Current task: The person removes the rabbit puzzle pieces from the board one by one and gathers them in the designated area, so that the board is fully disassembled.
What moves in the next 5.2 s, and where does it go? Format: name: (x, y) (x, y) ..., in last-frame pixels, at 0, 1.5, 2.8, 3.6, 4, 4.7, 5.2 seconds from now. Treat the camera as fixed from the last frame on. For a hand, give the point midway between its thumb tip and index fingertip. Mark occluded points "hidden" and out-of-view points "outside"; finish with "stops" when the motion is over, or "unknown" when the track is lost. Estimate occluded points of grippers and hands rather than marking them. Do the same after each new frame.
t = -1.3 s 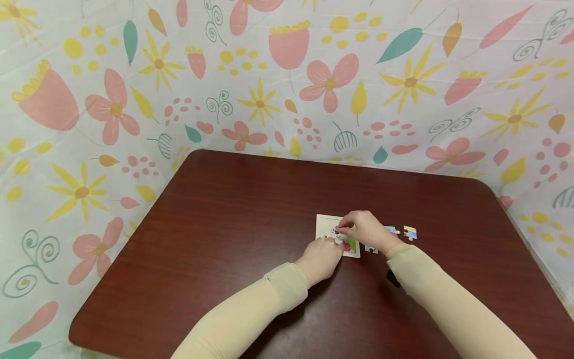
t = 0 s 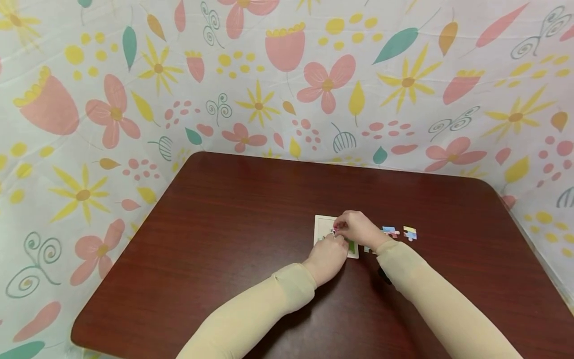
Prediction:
rabbit face puzzle piece: (334, 232) (336, 231) (366, 241) (391, 252) stops
right hand: (344, 231) (346, 227) (377, 233) (401, 241) (402, 243) (401, 241) (378, 232)

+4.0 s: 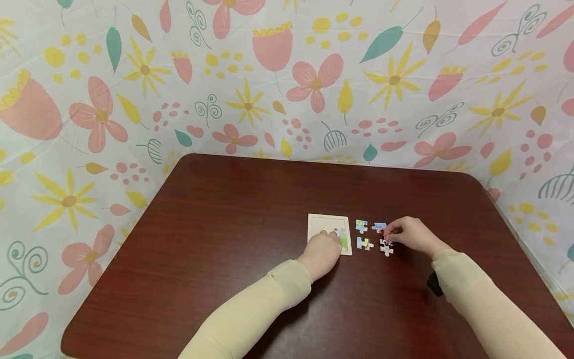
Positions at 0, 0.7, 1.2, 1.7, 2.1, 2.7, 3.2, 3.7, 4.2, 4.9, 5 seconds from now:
pale blue and white puzzle piece: (343, 234) (343, 234) (343, 234) (343, 234) (341, 234) (341, 234) (340, 234) (341, 233) (342, 231) (359, 237) (363, 238)
right hand: (394, 237) (392, 236) (370, 228) (346, 228) (345, 231) (346, 231) (347, 229) (348, 228) (351, 224) (368, 228) (371, 229)

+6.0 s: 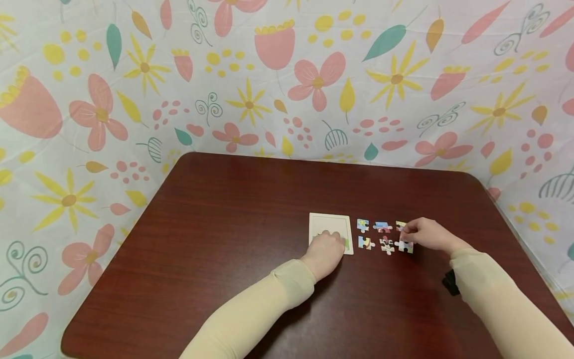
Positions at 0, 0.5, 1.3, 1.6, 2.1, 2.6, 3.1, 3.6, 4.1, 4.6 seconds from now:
left hand: (346, 245) (346, 245) (345, 245) (346, 246) (343, 253) (344, 261) (344, 263) (338, 261) stops
right hand: (410, 239) (414, 240) (414, 240) (406, 232) (376, 224) (355, 224) (338, 229) (327, 235) stops

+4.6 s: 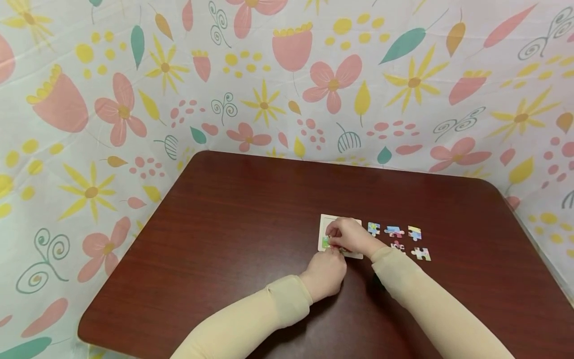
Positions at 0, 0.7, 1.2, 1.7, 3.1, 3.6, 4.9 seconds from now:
green corner puzzle piece: (327, 242) (328, 242) (328, 242) (329, 241) (378, 264) stops
right hand: (337, 238) (338, 239) (338, 235) (341, 234) (388, 255) (387, 259) (380, 247)

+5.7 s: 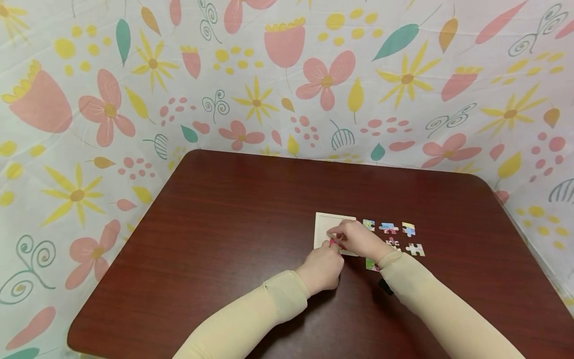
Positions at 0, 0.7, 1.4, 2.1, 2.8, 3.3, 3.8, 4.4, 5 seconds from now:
red puzzle piece: (335, 242) (336, 244) (337, 243) (338, 243) (341, 241) (358, 249) (377, 256) (392, 265) (400, 270)
right hand: (342, 236) (343, 240) (343, 240) (343, 238) (348, 234) (366, 242) (382, 248) (396, 257) (404, 263)

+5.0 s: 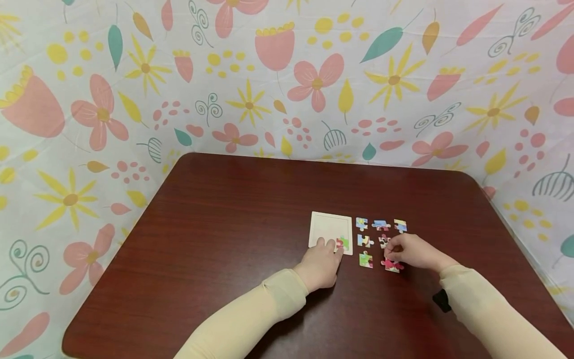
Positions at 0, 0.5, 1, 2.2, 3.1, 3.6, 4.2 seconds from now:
right hand: (396, 258) (396, 260) (394, 257) (351, 240) (352, 238) stops

